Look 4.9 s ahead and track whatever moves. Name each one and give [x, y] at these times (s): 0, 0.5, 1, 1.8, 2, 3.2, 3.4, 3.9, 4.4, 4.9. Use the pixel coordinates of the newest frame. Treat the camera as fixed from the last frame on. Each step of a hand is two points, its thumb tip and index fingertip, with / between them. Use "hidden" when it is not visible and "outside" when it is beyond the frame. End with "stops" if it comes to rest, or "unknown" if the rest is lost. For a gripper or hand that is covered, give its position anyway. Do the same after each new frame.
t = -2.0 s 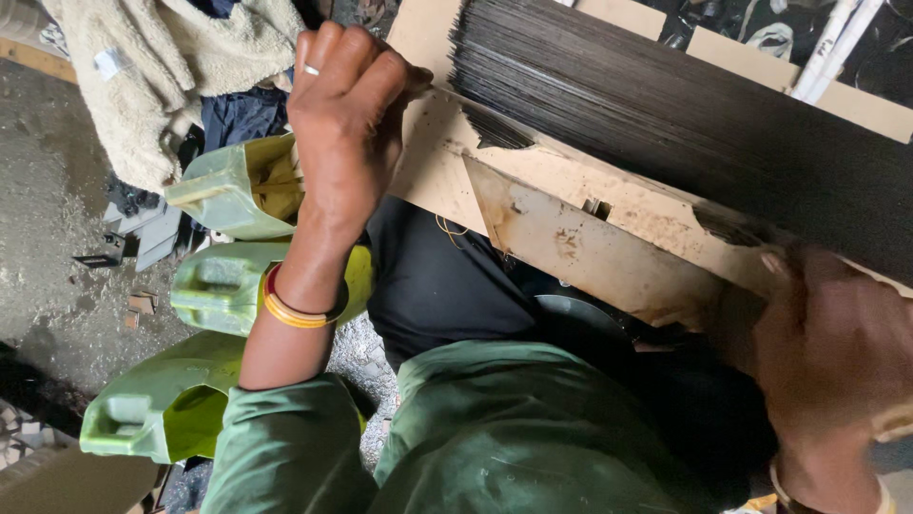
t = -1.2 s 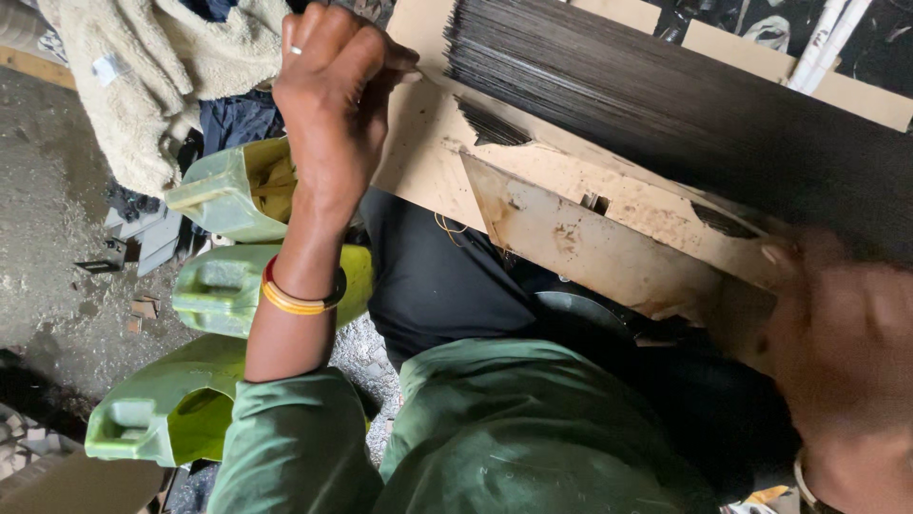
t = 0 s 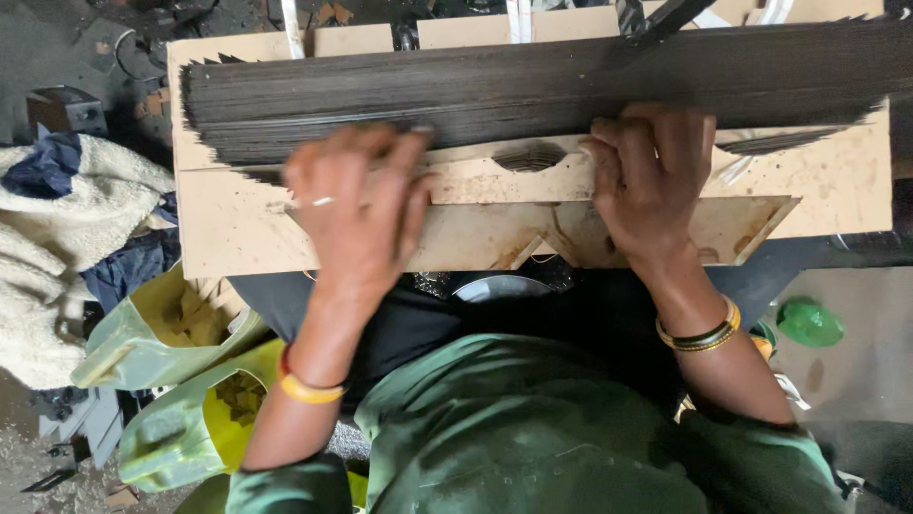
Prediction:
thin steel lamination strip: [521, 140] [540, 145] [518, 147] [514, 155] [520, 150] hidden hidden hidden hidden hidden
rust-stained notched steel lamination: [539, 226] [539, 226] [539, 226] [539, 226] [539, 226] [540, 227] [539, 228] [540, 234] [553, 230] [512, 195]
left hand: [415, 174]/[405, 129] [512, 168]/[517, 155] [290, 172]/[281, 163] [316, 178]/[320, 178] [317, 170]/[320, 168] [517, 273]/[511, 183] [519, 272]/[509, 185] [519, 284]/[510, 189] [530, 278]/[513, 194] [528, 228]/[561, 197]
right hand: [599, 140]/[606, 137] [601, 141]/[611, 137] [664, 158]/[654, 147] [689, 181]/[689, 182] [689, 178]/[687, 172] [550, 273]/[578, 195] [559, 270]/[578, 196] [564, 280]/[576, 199] [580, 273]/[592, 203] [568, 199]/[554, 149]

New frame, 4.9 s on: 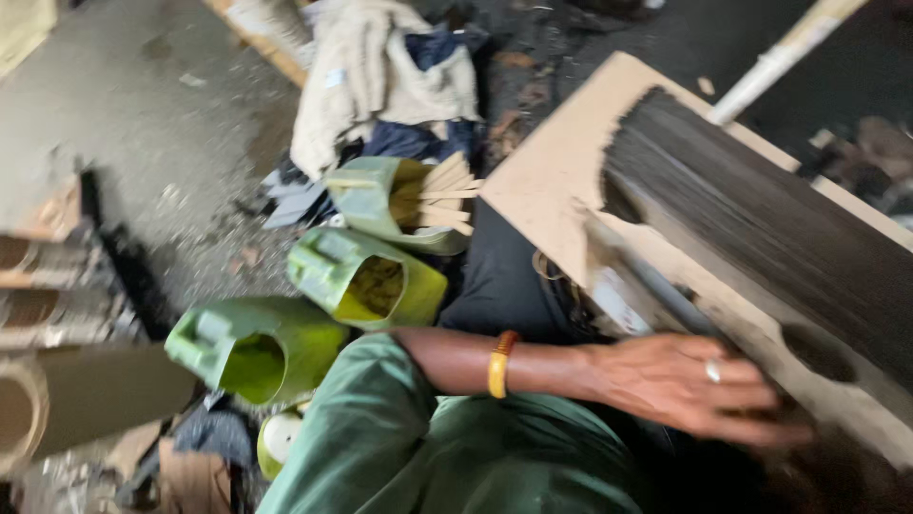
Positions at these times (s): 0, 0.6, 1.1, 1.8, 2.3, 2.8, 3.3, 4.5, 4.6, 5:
rust-stained notched steel lamination: [742, 364] [845, 446] [852, 406] [849, 411] [839, 378] [827, 371] [830, 358] hidden hidden hidden
grey notched steel lamination: hidden [761, 421] [761, 421] [761, 421] [761, 421] [761, 421] [761, 421] [767, 426] [755, 404] [766, 387]
left hand: [742, 406]/[820, 420] [747, 386]/[821, 410] [775, 375]/[864, 376] [794, 371]/[899, 394] [803, 356]/[832, 345] [767, 341]/[790, 342] [646, 249]/[672, 238] [683, 420]/[770, 390] [681, 391]/[751, 361] [576, 206]/[578, 192]
right hand: [801, 422]/[838, 372] outside outside outside outside outside outside outside outside outside

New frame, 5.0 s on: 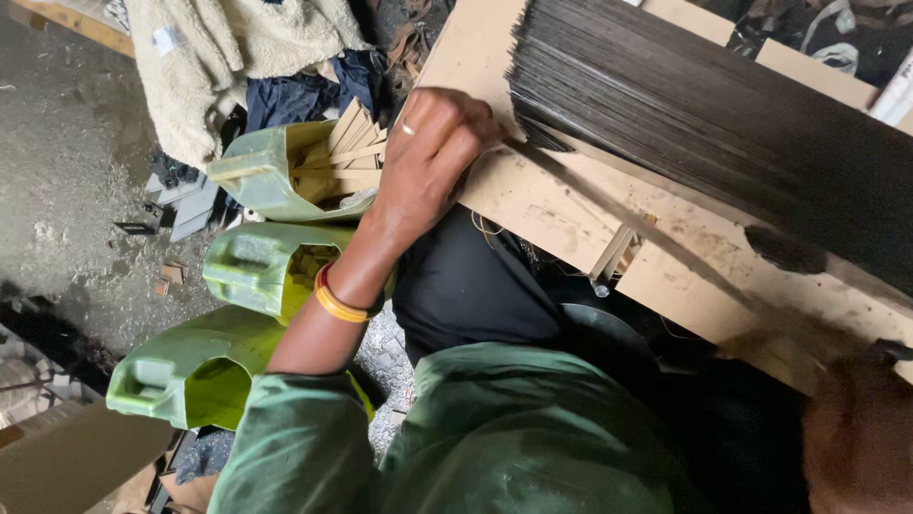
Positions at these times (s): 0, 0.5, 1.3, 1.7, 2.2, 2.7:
grey notched steel lamination: [728, 290] [745, 236] [764, 228] [774, 238] [798, 242] [781, 237]
left hand: [497, 148]/[495, 131] [483, 106]/[482, 87] [466, 105]/[467, 95] [449, 105]/[451, 94] [527, 116]/[528, 103] [539, 141]/[549, 140]
right hand: [815, 374]/[845, 369] [822, 363]/[846, 359] [856, 310]/[883, 298] [861, 275]/[855, 303] [874, 287]/[873, 283] [879, 305]/[869, 324]

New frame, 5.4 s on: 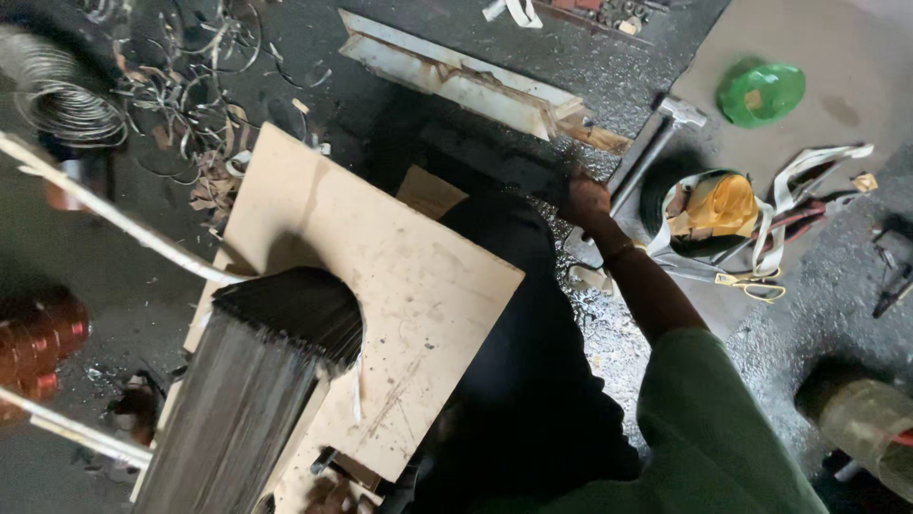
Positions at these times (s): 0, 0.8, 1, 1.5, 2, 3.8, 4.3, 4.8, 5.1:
bundle of dark steel laminations: [478, 154] [685, 154] [665, 222] [527, 459] [365, 513] outside outside [336, 508] [318, 487]
pale rusty steel lamination: hidden hidden hidden hidden hidden outside [205, 475] [134, 406] [134, 406]
right hand: [543, 204]/[565, 152] [646, 353]/[731, 307] [597, 391]/[634, 331] [595, 392]/[512, 361] [452, 404]/[423, 381] outside unknown

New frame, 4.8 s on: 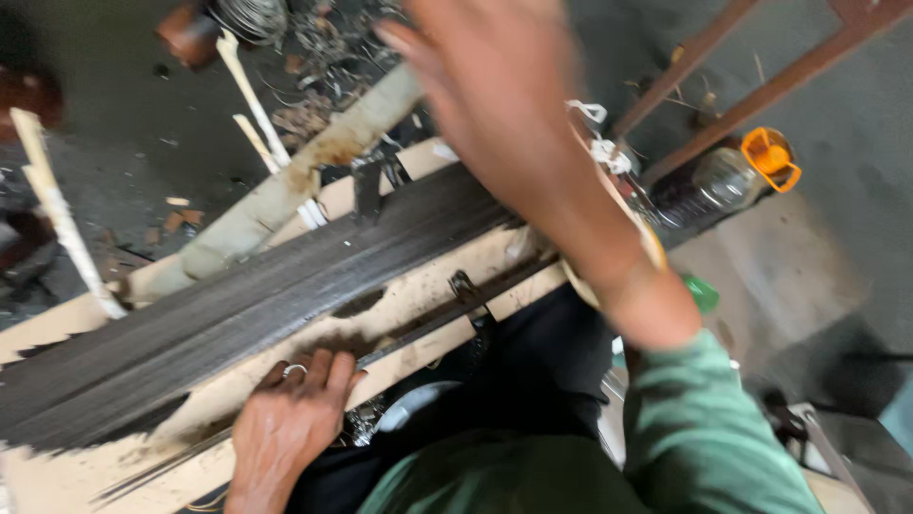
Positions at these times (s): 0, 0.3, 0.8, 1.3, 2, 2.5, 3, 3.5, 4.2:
bundle of dark steel laminations: [371, 357] [371, 329] [390, 349] [412, 348] [409, 345] [410, 341] stops
left hand: [357, 374]/[333, 374] [349, 360]/[325, 355] [359, 375]/[341, 379] [397, 368]/[381, 358] [418, 378]/[376, 327] [422, 376]/[378, 326] [423, 378]/[373, 331] [417, 375]/[374, 332] [422, 384]/[379, 336]

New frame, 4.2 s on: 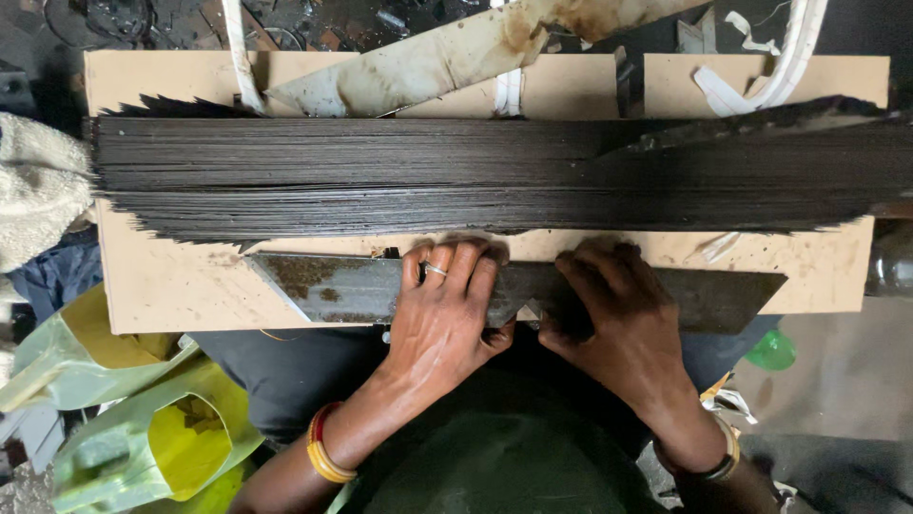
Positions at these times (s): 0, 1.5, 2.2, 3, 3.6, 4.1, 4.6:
dark steel lamination strip: hidden [489, 289] [519, 240] [521, 244] [536, 238] [523, 217] [524, 209]
left hand: [509, 324]/[494, 257] [429, 293]/[445, 270] [439, 253]/[462, 226] [467, 254]/[481, 231] [491, 283]/[522, 233] [482, 241]/[486, 219] [482, 234]/[482, 224]
right hand: [548, 324]/[565, 264] [568, 306]/[549, 266] [858, 245]/[857, 241] [862, 232]/[867, 234] [871, 226]/[873, 234] [865, 234]/[862, 210] [847, 241]/[843, 219]

